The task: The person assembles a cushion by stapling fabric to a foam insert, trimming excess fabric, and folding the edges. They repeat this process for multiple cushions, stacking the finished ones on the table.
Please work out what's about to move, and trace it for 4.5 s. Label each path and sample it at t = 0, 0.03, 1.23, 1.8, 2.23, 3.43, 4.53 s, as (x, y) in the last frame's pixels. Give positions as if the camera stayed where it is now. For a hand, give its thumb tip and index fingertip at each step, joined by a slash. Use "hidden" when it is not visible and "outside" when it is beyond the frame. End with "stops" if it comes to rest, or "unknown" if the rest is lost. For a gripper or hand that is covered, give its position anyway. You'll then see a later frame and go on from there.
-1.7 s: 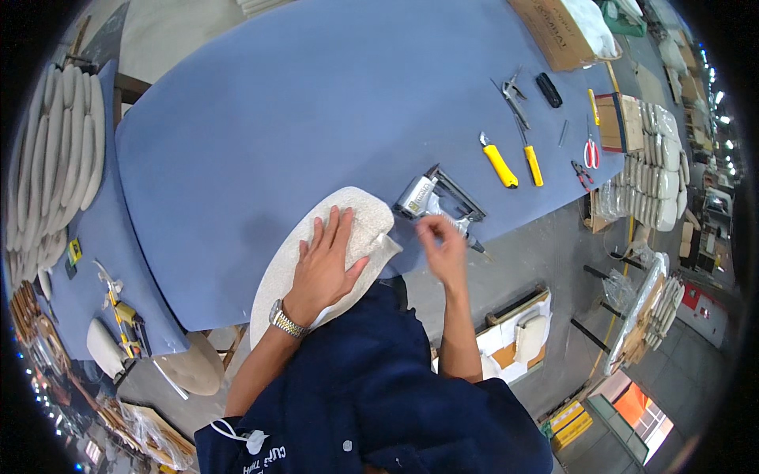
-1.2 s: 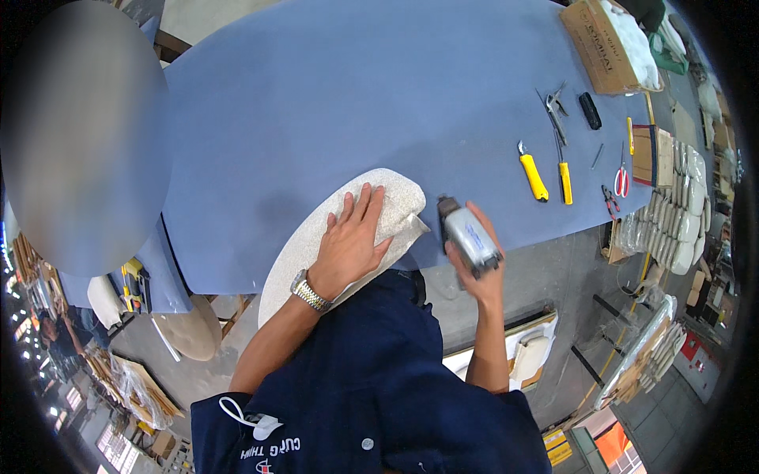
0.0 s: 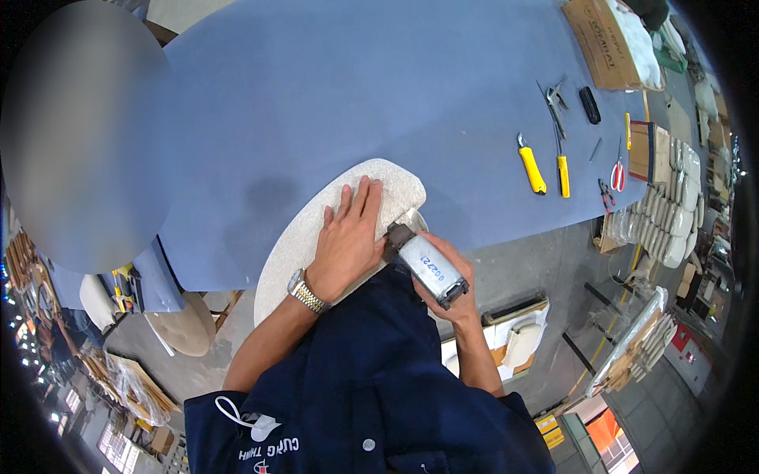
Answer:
cream fabric-covered cushion: (337, 239) (337, 239) (342, 241) (335, 233) (335, 232) (331, 234) (316, 400)
silver pneumatic staple gun: (429, 265) (428, 266) (421, 247) (422, 256) (420, 255) (408, 262) (448, 225)
left hand: (376, 240)/(376, 180) (376, 242)/(376, 182) (357, 202)/(357, 172) (363, 243)/(346, 185) (362, 243)/(349, 184) (355, 245)/(350, 186) outside
right hand: (415, 274)/(421, 233) (415, 275)/(420, 235) (403, 255)/(409, 212) (405, 271)/(410, 224) (404, 270)/(407, 223) (393, 278)/(394, 239) (432, 240)/(440, 205)

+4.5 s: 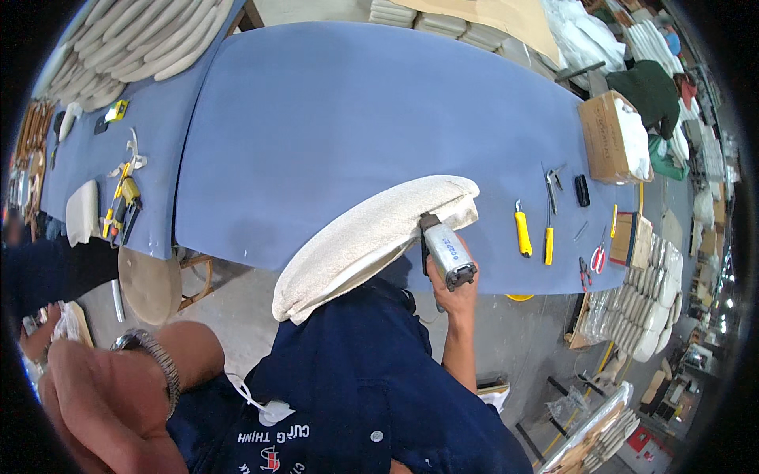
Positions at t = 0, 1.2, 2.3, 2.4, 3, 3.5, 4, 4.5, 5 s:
silver pneumatic staple gun: (447, 251) (445, 268) (438, 275) (436, 274) (432, 271) (428, 272) (418, 285) (412, 285) (407, 288)
left hand: (329, 467)/(327, 408) (390, 250)/(398, 200) (390, 250)/(403, 201) (390, 250)/(403, 201) (386, 232)/(392, 190) (372, 266)/(374, 213) (365, 271)/(371, 216) (365, 267)/(373, 216) (362, 263)/(374, 215)
right hand: (430, 261)/(444, 233) (427, 279)/(440, 242) (418, 284)/(430, 251) (418, 284)/(430, 251) (414, 283)/(424, 255) (410, 281)/(422, 249) (401, 295)/(411, 257) (394, 298)/(407, 261) (391, 300)/(400, 265)

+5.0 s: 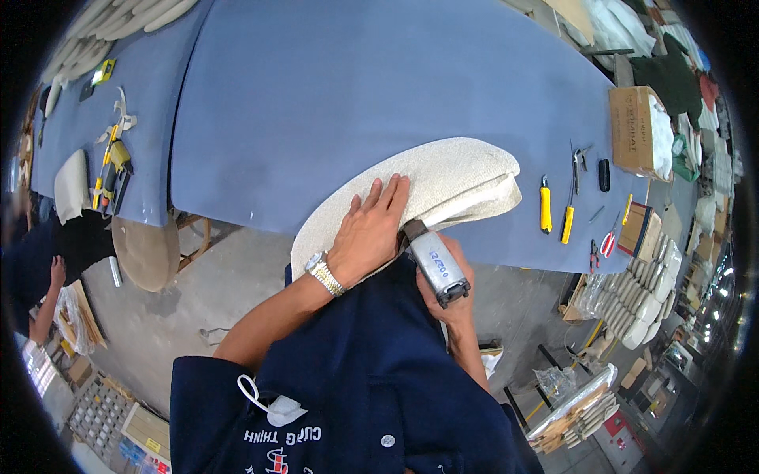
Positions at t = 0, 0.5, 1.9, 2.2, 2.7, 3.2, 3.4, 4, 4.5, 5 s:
cream fabric-covered cushion: (403, 197) (394, 193) (396, 181) (394, 185) (384, 196) (372, 220) (372, 220) (397, 186) stops
silver pneumatic staple gun: (436, 263) (436, 240) (427, 250) (422, 261) (422, 258) (424, 253) (430, 256) (412, 268) (413, 275) (405, 282)
left hand: (386, 231)/(402, 179) (364, 195)/(364, 162) (380, 231)/(379, 171) (372, 236)/(374, 173) (369, 235)/(366, 170) (381, 455)/(417, 453) (374, 277)/(395, 259) (364, 248)/(355, 189) stops
right hand: (418, 275)/(430, 237) (423, 251)/(429, 212) (414, 262)/(418, 222) (411, 274)/(411, 231) (409, 268)/(410, 228) (413, 270)/(413, 228) (411, 265)/(413, 227) (402, 280)/(405, 237) (402, 286)/(401, 245) (396, 293)/(395, 251)

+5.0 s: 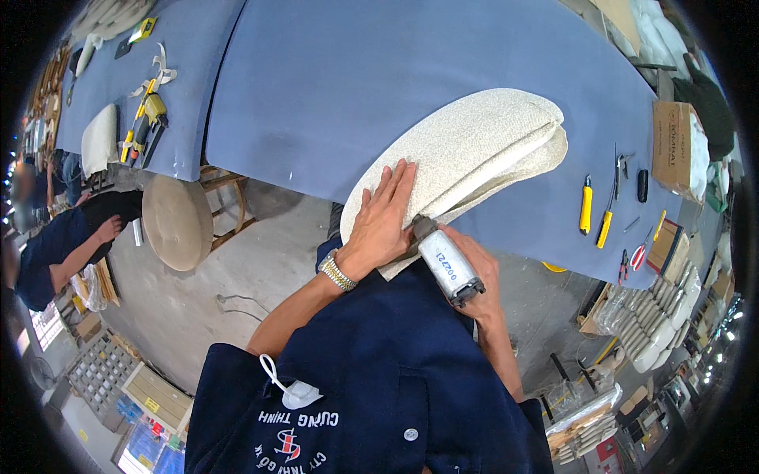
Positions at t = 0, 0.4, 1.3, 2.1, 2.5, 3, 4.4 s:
silver pneumatic staple gun: (448, 262) (447, 261) (436, 270) (422, 269) (417, 279) (409, 278) (516, 238)
left hand: (406, 227)/(411, 163) (413, 234)/(419, 164) (396, 246)/(393, 183) (395, 245)/(384, 176) (383, 253)/(374, 192) (374, 252)/(373, 191) (386, 233)/(365, 177)
right hand: (437, 272)/(442, 228) (435, 268)/(440, 227) (428, 276)/(431, 233) (413, 276)/(417, 233) (411, 285)/(415, 242) (403, 285)/(408, 241) (498, 249)/(515, 223)

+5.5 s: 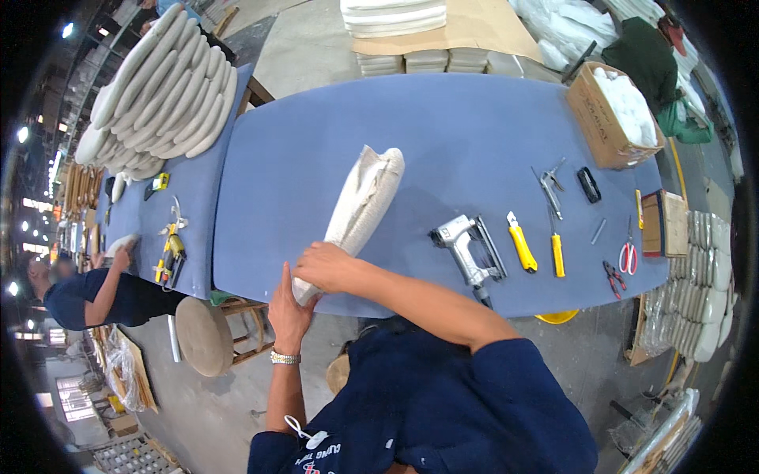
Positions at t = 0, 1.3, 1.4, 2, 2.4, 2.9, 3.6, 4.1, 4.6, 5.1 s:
cream fabric-covered cushion: (356, 216) (382, 231) (383, 231) (388, 223) (389, 222) (389, 221) (386, 218) (379, 199) (377, 220) (379, 218)
yellow utility knife: (522, 245) (427, 179) (425, 176) (397, 165) (401, 158) (405, 170) (417, 235) (416, 312) stops
thin strip of cream fabric: hidden hidden hidden hidden hidden hidden hidden (379, 115) (406, 237) (422, 238)
left hand: (323, 300)/(291, 266) (380, 148)/(367, 151) (379, 148)/(369, 150) (372, 145)/(369, 151) (373, 144)/(371, 152) (371, 145)/(368, 155) (355, 135)/(362, 134) (373, 92)/(375, 97) (412, 240)/(401, 228) (414, 235)/(406, 234)
right hand: (314, 277)/(305, 272) (423, 169)/(424, 178) (418, 165)/(420, 176) (387, 153)/(402, 162) (385, 152)/(402, 162) (390, 167)/(408, 177) (400, 223)/(417, 225) (404, 294)/(420, 294) (397, 289)/(410, 290) (401, 292)/(409, 289)

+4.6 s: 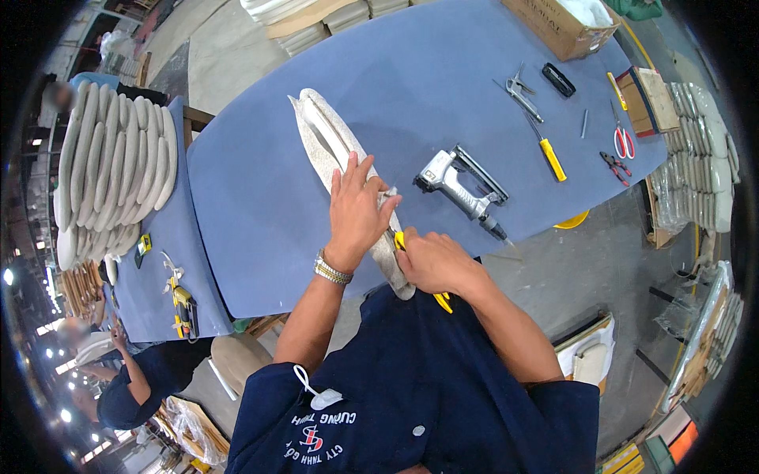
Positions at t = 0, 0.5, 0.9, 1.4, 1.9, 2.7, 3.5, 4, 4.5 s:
cream fabric-covered cushion: (353, 190) (354, 188) (354, 186) (356, 193) (355, 186) (356, 186) (362, 186) (395, 175) (395, 175)
yellow utility knife: (422, 270) (422, 270) (425, 275) (444, 308) (415, 253) (439, 300) (453, 311) (524, 201) (492, 168)
thin strip of cream fabric: (388, 196) (404, 191) (390, 187) (385, 192) (384, 188) (403, 188) (404, 155) (454, 151) (454, 162)
left hand: (395, 196)/(380, 189) (394, 190)/(386, 193) (379, 178)/(372, 187) (363, 178)/(356, 193) (363, 178)/(355, 189) (385, 175)/(385, 184) (388, 140)/(389, 151) (454, 149)/(451, 145) (453, 178)/(459, 175)
right hand: (399, 252)/(413, 248) (404, 254)/(412, 247) (403, 259)/(415, 258) (421, 296)/(433, 289) (394, 239)/(409, 239) (418, 290)/(432, 284) (430, 302)/(441, 294) (513, 189)/(520, 183) (441, 176)/(438, 147)

